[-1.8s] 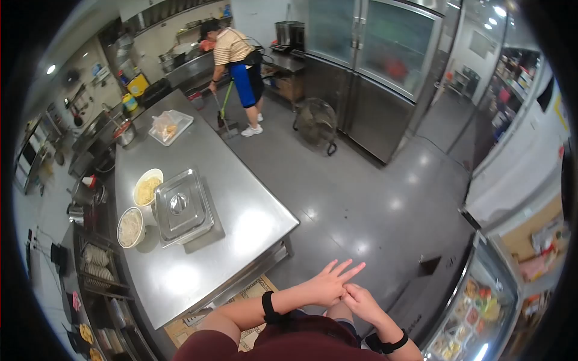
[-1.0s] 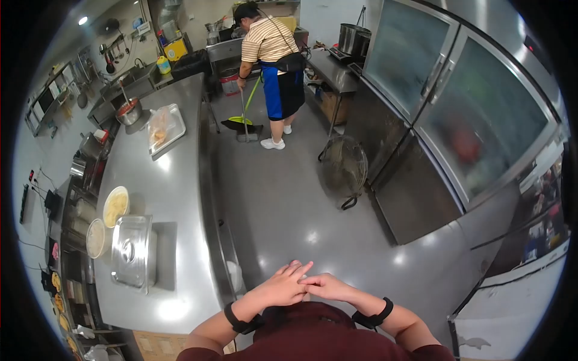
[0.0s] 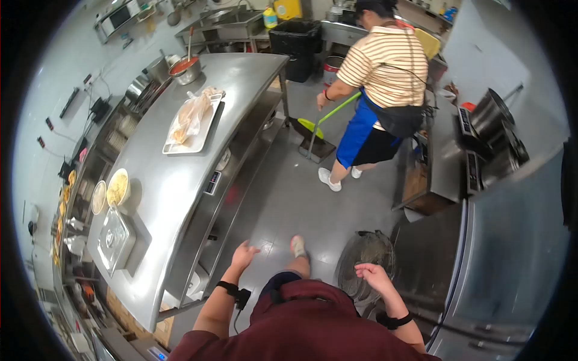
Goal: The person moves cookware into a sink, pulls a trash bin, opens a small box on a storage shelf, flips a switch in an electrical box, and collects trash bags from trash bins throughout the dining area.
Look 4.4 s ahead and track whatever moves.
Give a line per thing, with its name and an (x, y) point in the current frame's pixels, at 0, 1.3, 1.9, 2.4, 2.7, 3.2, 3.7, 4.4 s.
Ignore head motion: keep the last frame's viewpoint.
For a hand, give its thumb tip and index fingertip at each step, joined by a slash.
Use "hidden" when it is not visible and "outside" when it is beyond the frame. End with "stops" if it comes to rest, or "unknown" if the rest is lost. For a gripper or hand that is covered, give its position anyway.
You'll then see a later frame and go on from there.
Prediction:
left hand: (253, 249)/(258, 250) (269, 227)/(269, 229) (299, 181)/(301, 189) (299, 189)/(295, 194) (301, 178)/(298, 178) (297, 167)/(299, 171) (323, 113)/(323, 116) (315, 106)/(314, 110)
right hand: (363, 271)/(357, 268) (389, 145)/(386, 148) (399, 147)/(394, 149) (397, 138)/(394, 140) (397, 133)/(395, 136) (393, 118)/(391, 122) (397, 91)/(395, 94) (383, 77)/(382, 81)

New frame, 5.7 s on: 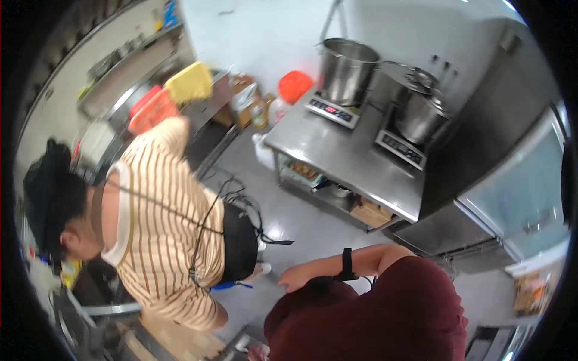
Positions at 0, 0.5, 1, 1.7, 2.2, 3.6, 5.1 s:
large steel pot lid: (402, 74) (402, 74) (402, 74) (410, 74) (400, 52) (352, 53) (347, 53)
steel ladle scoop: (422, 79) (422, 79) (422, 79) (434, 70) (453, 57) (466, 95) (484, 135)
smaller steel pot lid: (432, 99) (432, 99) (432, 99) (432, 99) (432, 99) (432, 99) (447, 78)
left hand: (248, 342)/(250, 339) (254, 248)/(256, 248) (292, 161)/(293, 163) (406, 71)/(406, 73) (385, 45)/(386, 46) (351, 42)/(345, 32) (441, 82)/(438, 79)
right hand: (289, 291)/(282, 285) (379, 142)/(376, 147) (432, 79)/(427, 85) (437, 78)/(434, 78) (455, 72)/(450, 74) (451, 105)/(452, 108) (454, 130)/(454, 133)

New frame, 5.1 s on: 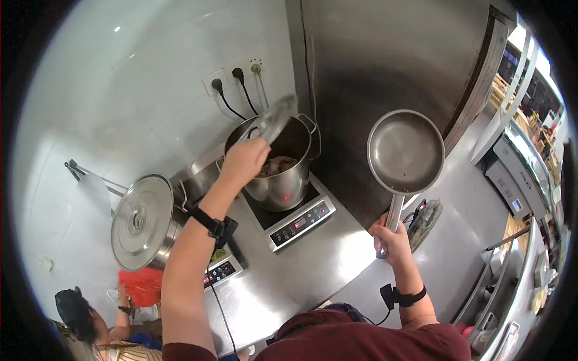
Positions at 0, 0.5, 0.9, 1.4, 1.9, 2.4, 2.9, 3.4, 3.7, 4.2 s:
large steel pot lid: (142, 221) (142, 221) (142, 221) (142, 222) (146, 292) outside hidden hidden hidden hidden
steel ladle scoop: (406, 153) (349, 148) (260, 141) (227, 148) (193, 180) outside hidden hidden hidden hidden
smaller steel pot lid: (268, 128) (262, 146) (259, 151) (259, 151) (259, 151) (259, 151) hidden hidden hidden hidden
left hand: (268, 149)/(259, 150) (274, 181)/(268, 171) (158, 201)/(155, 198) (133, 216)/(134, 220) (156, 308)/(149, 317) outside unknown
right hand: (376, 227)/(379, 229) (356, 218)/(360, 218) (289, 171)/(295, 177) (275, 170)/(275, 175) (266, 209)/(264, 207) outside/(238, 354) unknown

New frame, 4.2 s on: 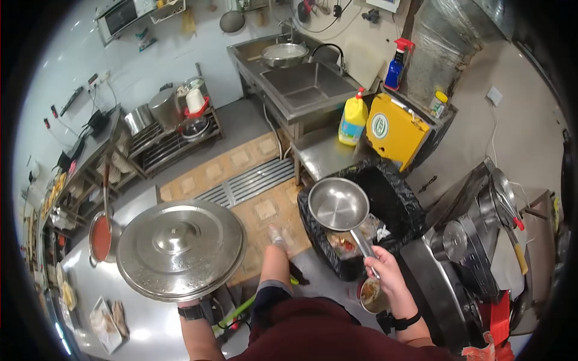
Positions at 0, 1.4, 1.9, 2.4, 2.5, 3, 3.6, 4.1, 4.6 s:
large steel pot lid: (181, 249) (226, 39) (260, 43) (260, 54) (269, 54) (269, 54) (269, 54) (269, 54) hidden
steel ladle scoop: (339, 205) (251, 32) (259, 24) (266, 24) (266, 24) (258, 38) (258, 31) hidden hidden
left hand: (184, 267)/(188, 264) (226, 36)/(226, 39) (259, 39)/(257, 41) (259, 43)/(260, 46) (257, 41)/(258, 44) (240, 43)/(241, 46) (260, 31)/(256, 33) (307, 61)/(313, 63) (353, 77)/(359, 75)
right hand: (366, 259)/(364, 253) (253, 42)/(256, 42) (247, 34)/(253, 35) (252, 34)/(258, 36) (253, 34)/(259, 36) (255, 42)/(255, 43) (260, 47)/(262, 48) (272, 68)/(274, 68) (271, 99)/(274, 103)

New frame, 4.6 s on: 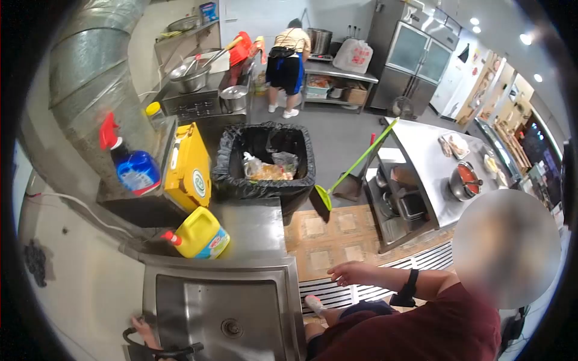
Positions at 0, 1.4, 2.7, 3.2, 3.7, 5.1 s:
left hand: (139, 320)/(129, 314) (178, 343)/(182, 337) unknown
right hand: (337, 271)/(330, 274) (320, 264)/(313, 266) unknown

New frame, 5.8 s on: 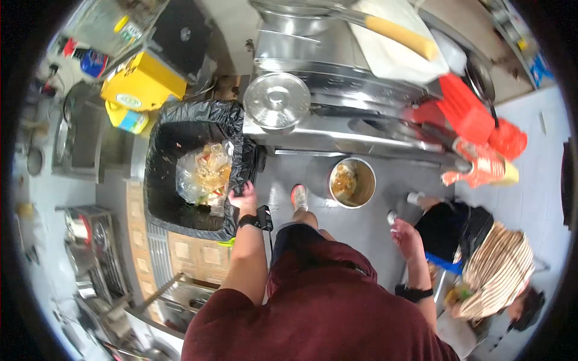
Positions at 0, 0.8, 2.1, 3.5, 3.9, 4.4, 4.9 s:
trash bin with black liner: (199, 170) (198, 177) (190, 221) (220, 212) (226, 226) (228, 235) (234, 272)
left hand: (230, 190)/(235, 183) (226, 209)/(224, 201) (195, 282)/(196, 275) (231, 294)/(233, 288) (227, 305)/(232, 302) (270, 293)/(280, 287) (261, 316)/(272, 310)
right hand: (403, 225)/(396, 221) (395, 223)/(389, 223) (246, 219)/(240, 219) (289, 238)/(282, 236) (299, 259)/(293, 256) (296, 275)/(293, 275) (299, 284)/(287, 277)

